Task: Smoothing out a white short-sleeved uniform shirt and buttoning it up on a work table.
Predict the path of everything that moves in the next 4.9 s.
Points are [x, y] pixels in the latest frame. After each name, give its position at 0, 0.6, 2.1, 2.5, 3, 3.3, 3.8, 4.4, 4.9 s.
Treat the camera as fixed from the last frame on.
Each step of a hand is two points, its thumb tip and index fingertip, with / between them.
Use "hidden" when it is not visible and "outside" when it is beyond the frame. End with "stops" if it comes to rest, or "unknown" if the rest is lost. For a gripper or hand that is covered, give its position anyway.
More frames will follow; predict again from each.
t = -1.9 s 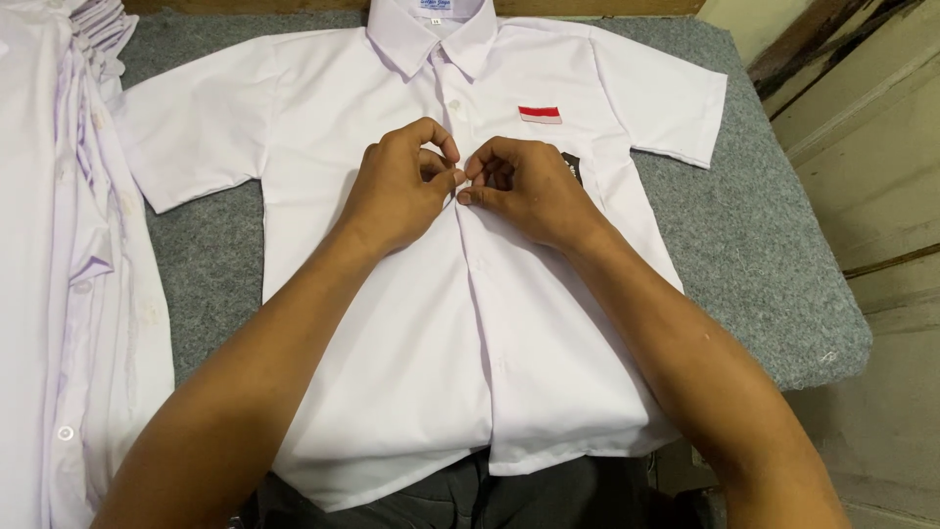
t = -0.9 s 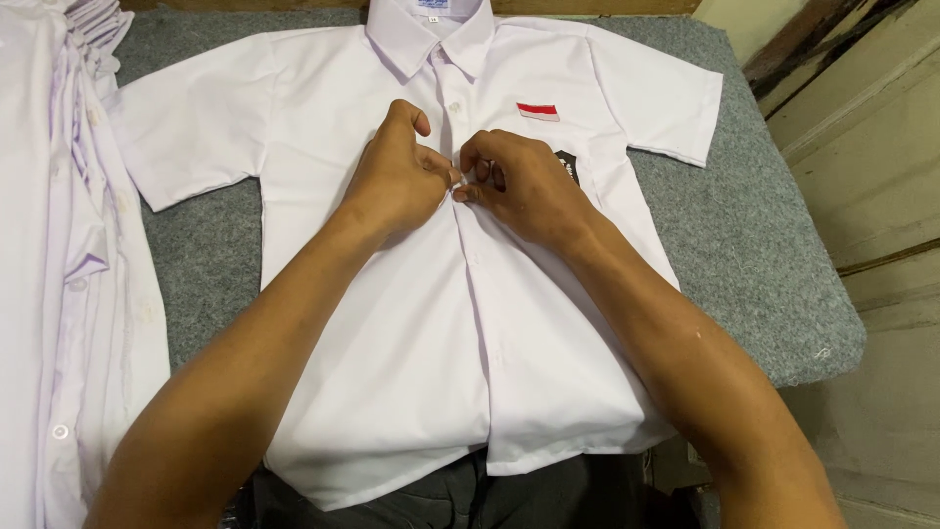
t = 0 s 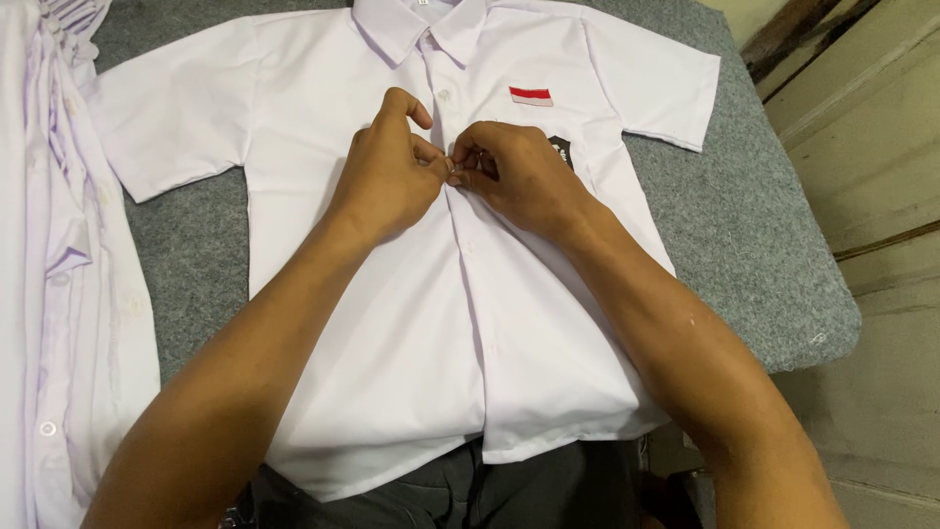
left hand: [432, 165]/[425, 133] [440, 159]/[420, 130] [465, 237]/[432, 249] [475, 233]/[443, 261] [475, 249]/[450, 274] [476, 240]/[452, 265] [275, 104]/[236, 68] [311, 108]/[263, 38] [365, 149]/[346, 91]
right hand: [455, 178]/[458, 167] [456, 176]/[461, 167] [430, 48]/[433, 42] [429, 46]/[433, 45] [426, 44]/[438, 30] [454, 40]/outside [597, 56]/[607, 34] [597, 57]/[608, 37] [598, 60]/[606, 42]

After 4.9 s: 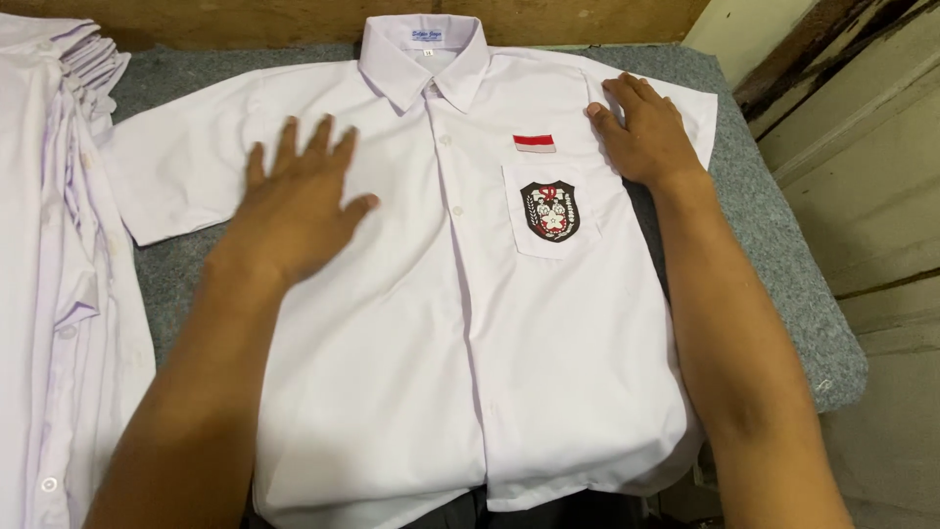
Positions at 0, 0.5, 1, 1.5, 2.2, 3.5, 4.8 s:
left hand: [368, 196]/[351, 140] [466, 315]/[478, 302] [458, 310]/[460, 309] [464, 311]/[468, 286] [459, 307]/[463, 301] [458, 292]/[460, 281] [452, 306]/[472, 270]
right hand: [596, 105]/[604, 87] [557, 145]/[564, 164] [489, 299]/[495, 309] [485, 290]/[490, 302] [487, 288]/[489, 304] [488, 297]/[491, 306] [484, 306]/[492, 298]

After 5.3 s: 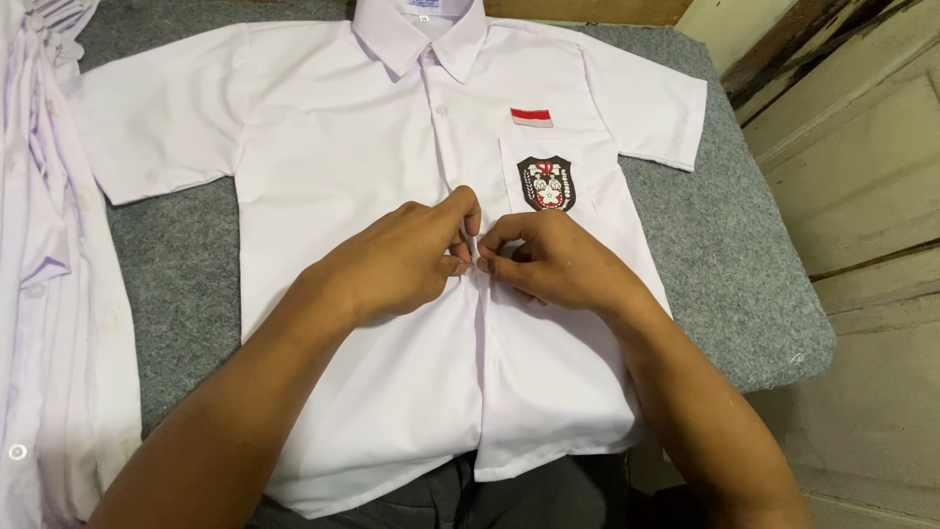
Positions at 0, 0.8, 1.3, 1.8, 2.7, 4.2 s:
left hand: [451, 267]/[466, 243] [454, 263]/[464, 261] [448, 262]/[452, 272] [449, 265]/[448, 274] [440, 275]/[443, 261] [455, 274]/[445, 285]
right hand: [490, 267]/[491, 268] [482, 277]/[481, 273] [476, 281]/[478, 268] [476, 278]/[477, 263] [476, 275]/[474, 264] [484, 273]/[488, 270]

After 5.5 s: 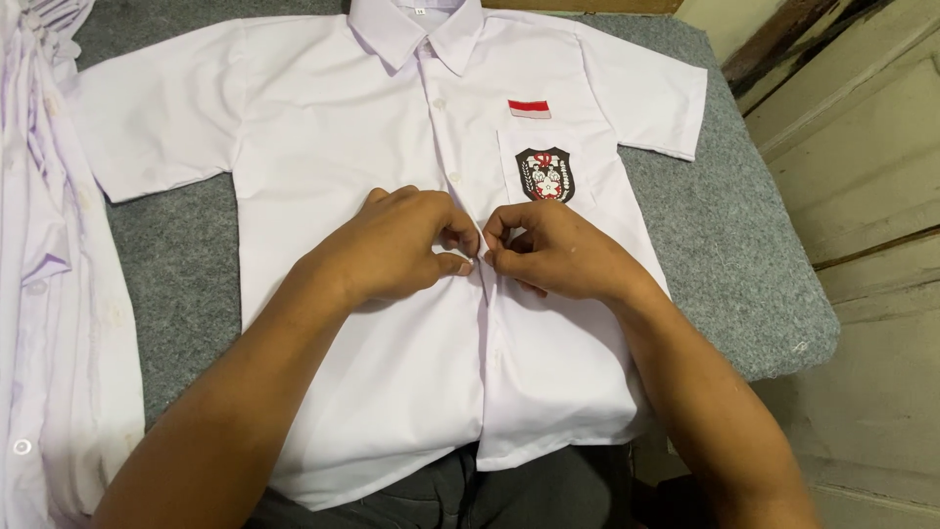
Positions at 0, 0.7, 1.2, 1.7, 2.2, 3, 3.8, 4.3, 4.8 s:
left hand: [460, 265]/[468, 259] [462, 260]/[459, 266] [462, 260]/[455, 267] [459, 258]/[450, 272] [460, 253]/[460, 260] [461, 246]/[460, 250] [450, 237]/[453, 245] [463, 250]/[460, 253] [462, 251]/[462, 255]
right hand: [489, 257]/[494, 264] [485, 268]/[490, 266] [488, 259]/[487, 267] [481, 256]/[482, 262] [484, 261]/[478, 258] stops

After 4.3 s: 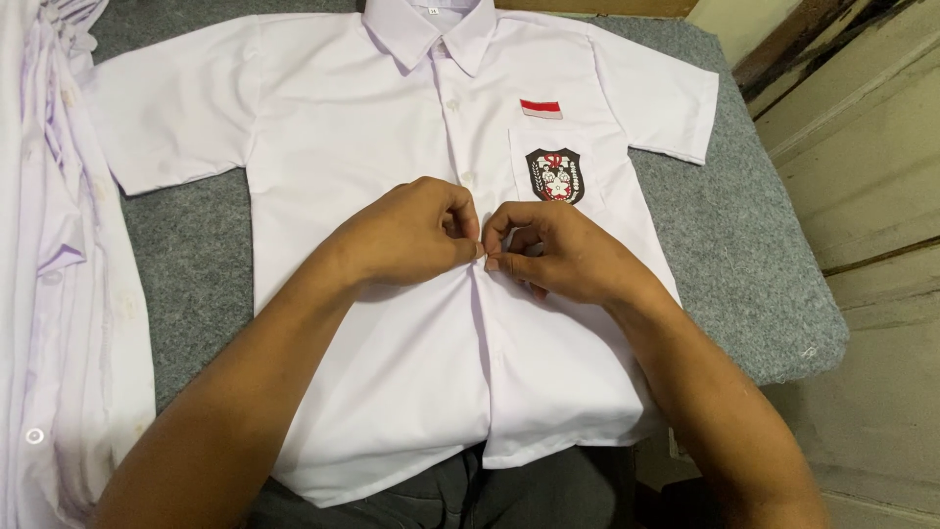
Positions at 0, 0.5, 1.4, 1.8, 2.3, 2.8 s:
left hand: [473, 249]/[469, 252] [471, 250]/[471, 254] [475, 248]/[475, 250] [473, 260]/[472, 218] [470, 279]/[475, 228] [484, 283]/[474, 237]

